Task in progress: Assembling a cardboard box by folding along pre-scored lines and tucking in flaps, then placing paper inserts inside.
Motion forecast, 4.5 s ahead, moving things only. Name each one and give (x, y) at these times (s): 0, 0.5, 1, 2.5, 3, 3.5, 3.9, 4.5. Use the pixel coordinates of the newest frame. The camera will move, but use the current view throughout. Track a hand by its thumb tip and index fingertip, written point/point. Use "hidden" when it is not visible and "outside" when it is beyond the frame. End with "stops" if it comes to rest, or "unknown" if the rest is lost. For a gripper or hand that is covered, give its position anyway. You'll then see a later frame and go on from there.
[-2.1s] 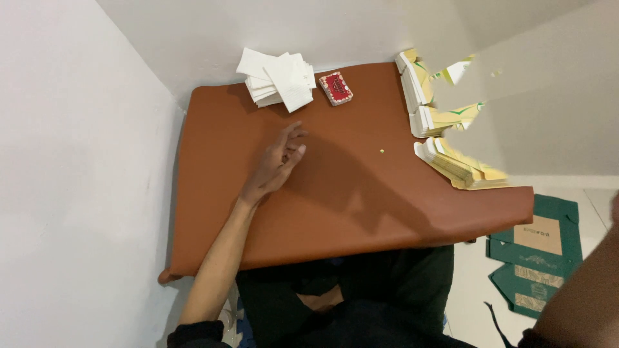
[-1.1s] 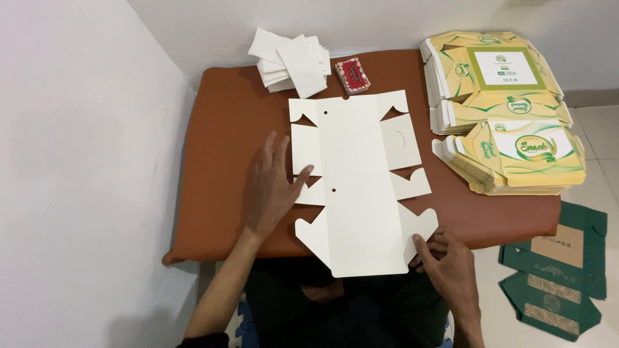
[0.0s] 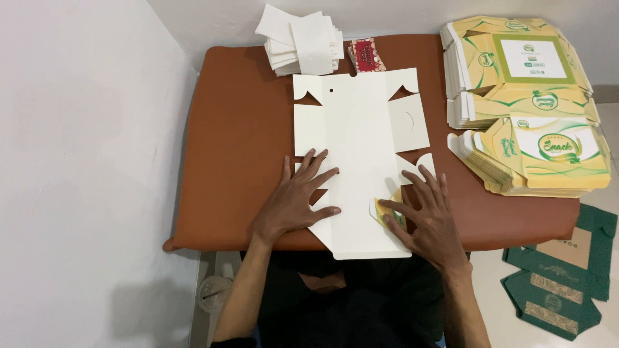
left hand: (341, 212)/(339, 172) (331, 219)/(311, 192) (379, 239)/(361, 199) (349, 244)/(343, 236) (353, 232)/(342, 234) (352, 232)/(350, 207) (353, 231)/(350, 205) (349, 216)/(339, 193)
right hand: (384, 215)/(382, 205) (381, 215)/(381, 205) (376, 226)/(380, 204) (382, 251)/(388, 227) (375, 236)/(385, 221) (401, 199)/(431, 171) (391, 183)/(380, 171) (387, 187)/(377, 179)

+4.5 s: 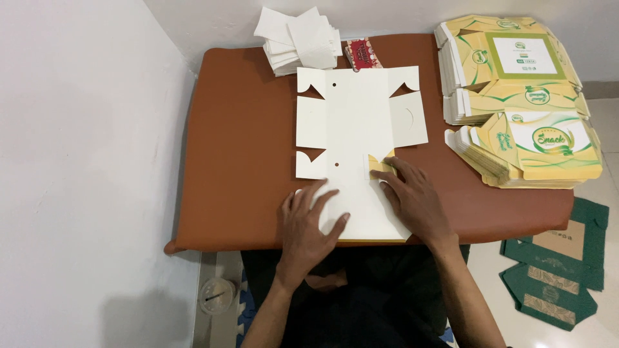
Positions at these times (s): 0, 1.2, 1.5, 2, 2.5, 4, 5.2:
yellow and white cardboard snack box: (362, 158) (362, 158) (363, 159) (358, 172) (357, 179) (367, 152) (356, 138)
left hand: (349, 214)/(339, 192) (352, 182)/(341, 145) (310, 182)/(299, 151) (326, 208)/(326, 190) (321, 270)/(333, 212) (325, 158)/(316, 124) (354, 142)/(345, 106)
right hand: (385, 185)/(375, 178) (379, 187)/(374, 161) (403, 184)/(416, 155) (418, 193)/(431, 178) (393, 286)/(386, 218) (381, 122)/(391, 109) (354, 156)/(364, 104)

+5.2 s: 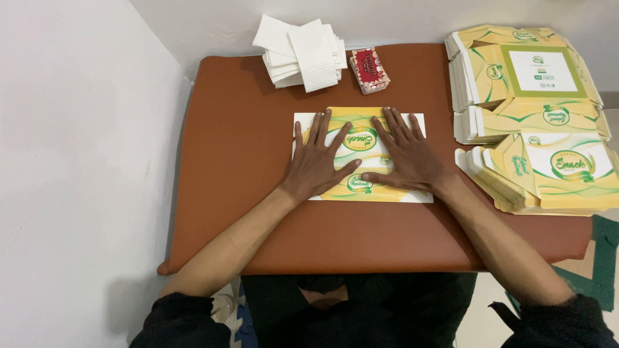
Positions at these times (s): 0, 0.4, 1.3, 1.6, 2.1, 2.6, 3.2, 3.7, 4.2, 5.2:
yellow and white cardboard snack box: (362, 158) (361, 159) (365, 145) (364, 154) (365, 163) (365, 163) (369, 198) (366, 189) (356, 185) (356, 176)
left hand: (360, 162)/(350, 123) (341, 173)/(331, 123) (337, 152)/(325, 89) (335, 168)/(345, 157) (344, 192)/(343, 176) (368, 187)/(372, 155) (355, 222)/(368, 201) (352, 210)/(352, 185) (351, 201)/(355, 164) (333, 147)/(334, 132)
right hand: (359, 177)/(370, 120) (379, 176)/(378, 126) (398, 143)/(415, 107) (403, 171)/(393, 154) (386, 179)/(386, 173) (378, 160)/(394, 165) (371, 171)/(365, 157) (375, 164)/(390, 154) (374, 164)/(399, 159) (385, 148)/(380, 135)

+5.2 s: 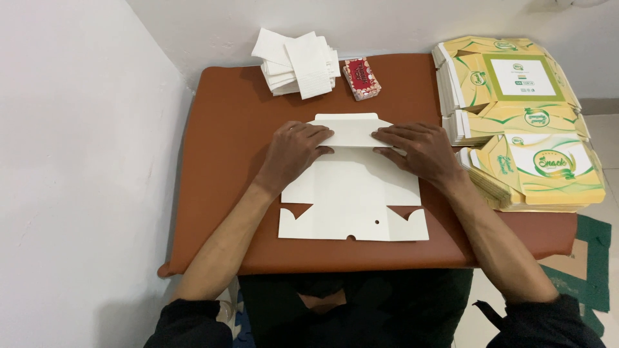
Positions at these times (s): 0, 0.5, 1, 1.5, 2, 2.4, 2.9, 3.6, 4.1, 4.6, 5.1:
yellow and white cardboard snack box: (352, 177) (360, 166) (356, 168) (358, 174) (357, 174) stops
left hand: (329, 149)/(330, 135) (328, 136)/(330, 122) (325, 137)/(327, 125) (331, 140)/(328, 123) (340, 146)/(341, 128) (354, 196)/(359, 184) (352, 196)/(358, 182) (318, 219)/(312, 205) (335, 234)/(349, 213) (332, 222)/(314, 224) (337, 242)/(319, 215)
right hand: (378, 149)/(373, 137) (378, 132)/(376, 120) (380, 135)/(379, 126) (386, 133)/(386, 122) (401, 119)/(401, 110) (421, 169)/(421, 155) (367, 245)/(372, 221) (364, 242)/(369, 228) (361, 244)/(368, 227) (412, 239)/(398, 224) (374, 252)/(375, 202)

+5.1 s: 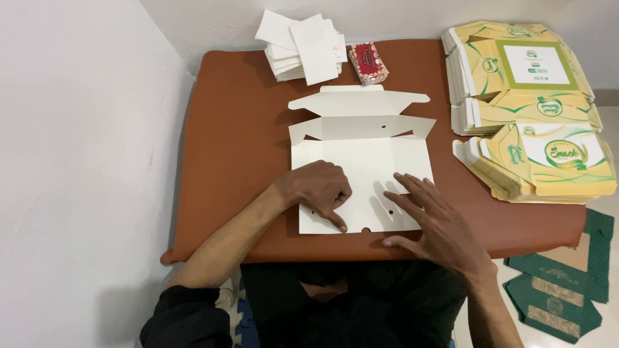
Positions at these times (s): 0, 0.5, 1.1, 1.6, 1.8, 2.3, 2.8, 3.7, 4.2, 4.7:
yellow and white cardboard snack box: (361, 161) (362, 156) (362, 149) (362, 151) (363, 153) (364, 156) (361, 162) stops
left hand: (344, 232)/(326, 205) (353, 213)/(349, 204) (343, 174)/(344, 165) (349, 179)/(346, 171) (355, 194)/(353, 202) (357, 217)/(360, 200) (353, 222)/(366, 200) (353, 231)/(369, 211) (353, 220)/(370, 202) (324, 143)/(316, 156)
right hand: (382, 242)/(384, 192) (388, 207)/(388, 198) (370, 181)/(360, 156) (383, 160)/(374, 147) (413, 120)/(398, 126) (415, 127)/(408, 141) (409, 161)/(402, 134) (423, 213)/(403, 143) (401, 175)/(392, 146) (384, 190)/(381, 167)

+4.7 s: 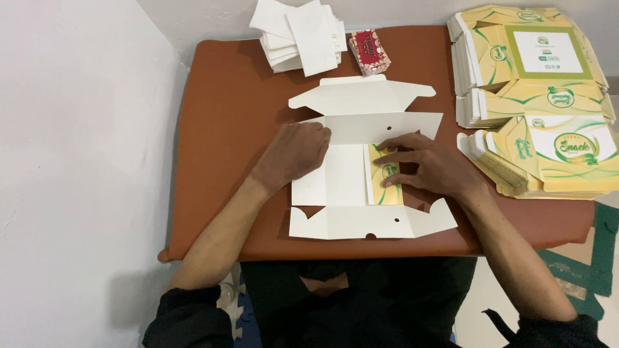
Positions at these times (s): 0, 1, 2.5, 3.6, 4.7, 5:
yellow and white cardboard snack box: (362, 160) (364, 160) (361, 161) (405, 159) (406, 150) (392, 133)
left hand: (322, 137)/(313, 151) (334, 123)/(324, 136) (360, 178)/(355, 156) (335, 171)/(357, 130) (317, 210)/(336, 191) (333, 193)/(328, 179)
right hand: (384, 187)/(381, 162) (377, 187)/(379, 167) (409, 129)/(427, 97) (466, 184)/(477, 142) (392, 190)/(389, 177) (374, 166)/(366, 158)

